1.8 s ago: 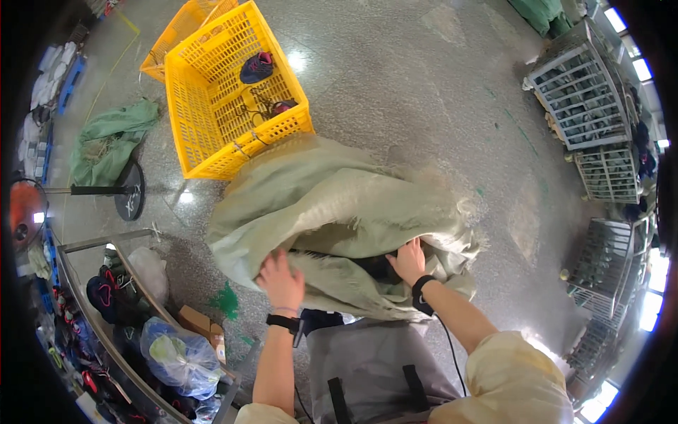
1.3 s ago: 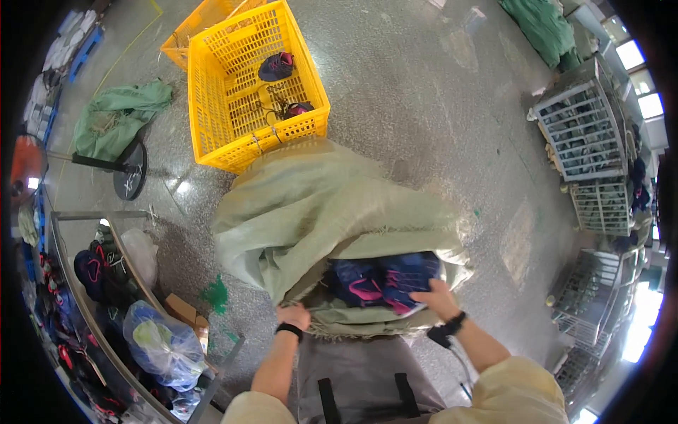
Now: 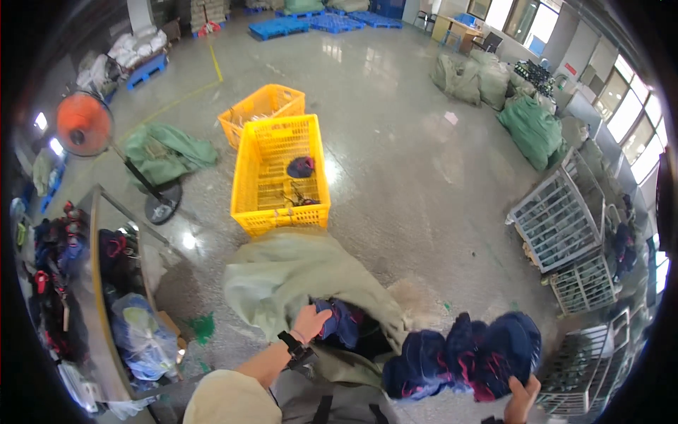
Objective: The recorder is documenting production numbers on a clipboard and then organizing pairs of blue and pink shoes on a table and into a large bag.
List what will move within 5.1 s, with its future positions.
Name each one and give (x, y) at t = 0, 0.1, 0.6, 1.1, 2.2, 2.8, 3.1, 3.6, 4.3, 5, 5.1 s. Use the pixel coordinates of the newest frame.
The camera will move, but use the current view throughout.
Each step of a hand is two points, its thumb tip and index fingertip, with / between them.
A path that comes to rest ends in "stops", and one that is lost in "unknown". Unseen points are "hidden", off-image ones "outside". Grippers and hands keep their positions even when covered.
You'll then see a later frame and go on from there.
bundle of blue and pink shoe uppers: (464, 358) (455, 347) (405, 305) (183, 250) (79, 236) (61, 236) stops
bundle of blue and pink shoe uppers: (339, 322) (341, 334) hidden hidden hidden hidden hidden (102, 374) (82, 362) (85, 368) (83, 368)
left hand: (332, 312)/(327, 318) (313, 308)/(316, 311) unknown
right hand: (515, 378)/(515, 373) (502, 368)/(502, 362) (458, 305)/(457, 290) (90, 191)/(94, 176) (30, 193)/(35, 192) (48, 296)/(59, 307) (70, 332)/(78, 342) (111, 325)/(116, 327) (96, 337)/(103, 338) (94, 328)/(80, 326) (84, 330)/(78, 326)

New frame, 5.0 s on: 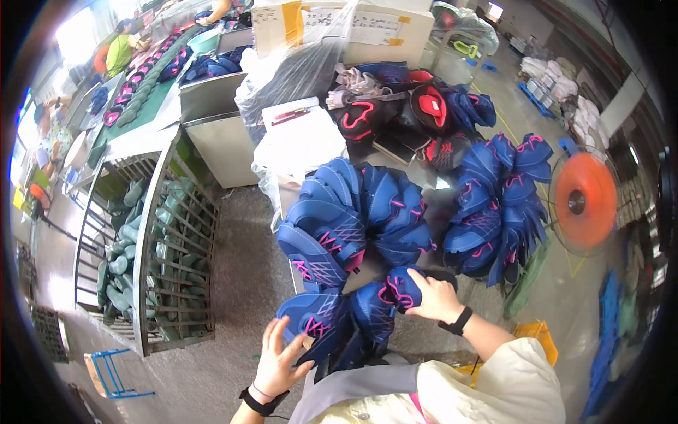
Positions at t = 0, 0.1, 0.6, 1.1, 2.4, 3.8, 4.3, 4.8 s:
bundle of blue and pink shoe uppers: (350, 260) (351, 261) (350, 255) (341, 247) (371, 229) (371, 230) (377, 224) (378, 222)
black tie cord: hidden hidden hidden hidden hidden hidden (392, 221) (403, 236)
left hand: (310, 363)/(307, 346) (304, 354)/(300, 338) (327, 358)/(312, 328) (319, 324)/(309, 322) (404, 220)/(407, 208) (368, 243)/(373, 230) (376, 231)/(368, 211) (387, 241)/(380, 229)
right hand: (411, 311)/(412, 269) (411, 298)/(411, 261) (401, 254)/(390, 243) (401, 267)/(383, 250) (412, 194)/(397, 176) (390, 232)/(389, 221) (416, 221)/(424, 227) (428, 245)/(430, 243)

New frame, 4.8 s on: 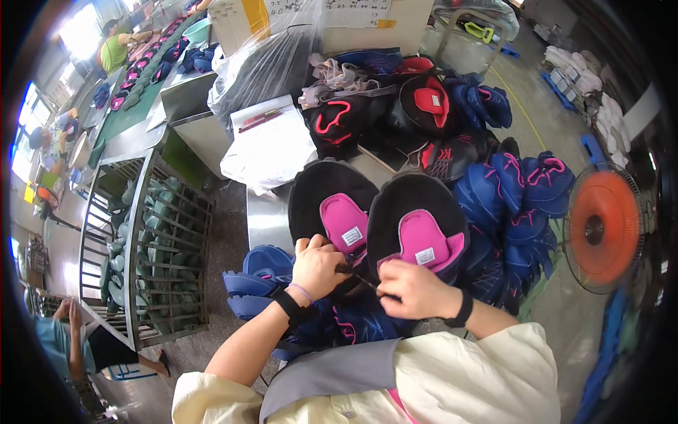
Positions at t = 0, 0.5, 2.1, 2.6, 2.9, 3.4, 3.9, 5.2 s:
bundle of blue and pink shoe uppers: (334, 260) (325, 267) (310, 261) (310, 261) (304, 277) (295, 277) (264, 317) (195, 338)
black tie cord: (362, 279) (351, 258) (323, 219) (323, 220) (290, 238) (248, 296) (217, 340) (222, 264)
left hand: (347, 278)/(341, 263) (348, 268)/(339, 256) (327, 224)/(327, 214) (332, 233)/(317, 233) (320, 233)/(311, 230) (267, 240)/(265, 234) (201, 328)/(217, 327) (150, 357)/(163, 356)
right hand: (387, 297)/(389, 294) (371, 238)/(371, 246) (320, 224)/(329, 233) (317, 179)/(328, 212) (266, 282)/(287, 281) (389, 331)/(385, 304) (349, 316)/(346, 297) (243, 245)/(251, 239)

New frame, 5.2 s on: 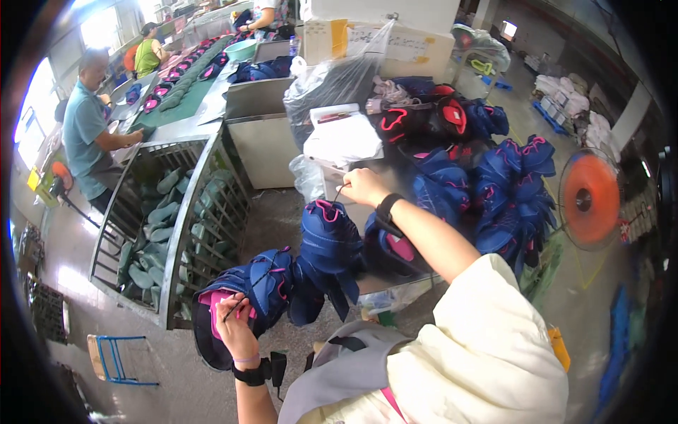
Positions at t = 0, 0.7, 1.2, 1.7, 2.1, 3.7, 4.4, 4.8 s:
bundle of blue and pink shoe uppers: (284, 278) (238, 207) (173, 207) (105, 350) (126, 372) (37, 232) (43, 206) (58, 189)
black tie cord: (339, 192) (276, 157) (209, 153) hidden hidden hidden (47, 205) (55, 172)
left hand: (218, 303)/(235, 303) (185, 265)/(196, 270) (150, 282)/(162, 284) (152, 396)/(153, 391) (162, 399)/(161, 396) (40, 254)/(37, 254) (39, 226)/(39, 225) (50, 206)/(52, 206)
right hand: (342, 191)/(347, 189) (276, 133)/(277, 145) (205, 103)/(222, 119) (42, 278)/(58, 283) (78, 330)/(81, 327) (45, 218)/(45, 218) (47, 198)/(48, 200) (56, 181)/(57, 183)

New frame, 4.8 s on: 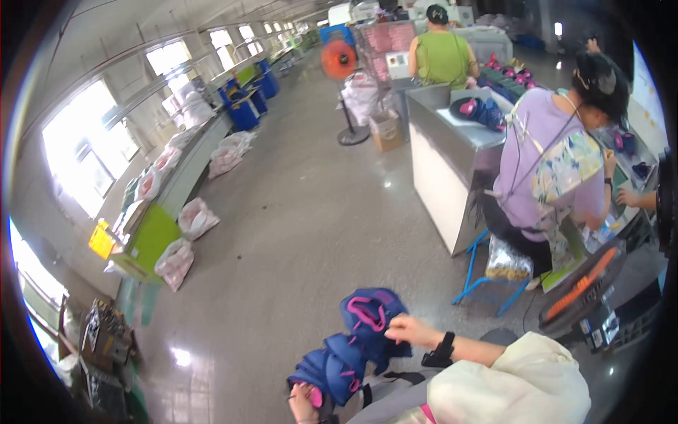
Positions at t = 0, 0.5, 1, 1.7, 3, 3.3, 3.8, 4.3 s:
bundle of blue and pink shoe uppers: (347, 350) (341, 239) (399, 60) (466, 126) (461, 125) (466, 135) (486, 145) hidden
black tie cord: (467, 315) (456, 160) (435, 82) (478, 150) hidden (303, 261) (372, 263) (399, 393)
left hand: (287, 396)/(299, 395) (292, 253)/(296, 256) (356, 67)/(362, 71) (457, 111)/(460, 117) (454, 150)/(478, 150) (467, 150)/(481, 146) (493, 118)/(492, 121) (498, 169)/(502, 170)
right hand: (376, 340)/(386, 343) (358, 222)/(363, 230) (438, 87)/(439, 85) (487, 140)/(490, 144) (246, 231)/(246, 243) (300, 267)/(301, 277) (360, 285)/(360, 282) (395, 388)/(393, 392)

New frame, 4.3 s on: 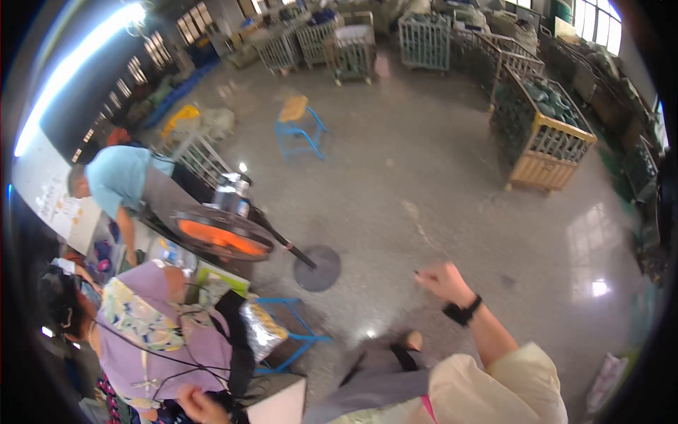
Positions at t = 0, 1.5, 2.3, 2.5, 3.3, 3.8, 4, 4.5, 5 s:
black tie cord: (418, 275) (292, 101) (239, 92) (224, 93) (187, 104) (153, 134) (141, 147) hidden hidden
left hand: (199, 389)/(197, 385) (281, 93)/(283, 95) (244, 91)/(244, 92) (228, 98)/(230, 101) (182, 100)/(184, 100) (153, 135)/(150, 135) (140, 147)/(139, 148) (127, 162)/(123, 170) (140, 152)/(139, 157)
right hand: (421, 282)/(423, 278) (299, 106)/(303, 110) (238, 89)/(236, 90) (222, 87)/(221, 87) (193, 104)/(193, 105) (175, 124)/(176, 129) (164, 134)/(166, 140) (150, 149)/(152, 154) (152, 146)/(153, 149)

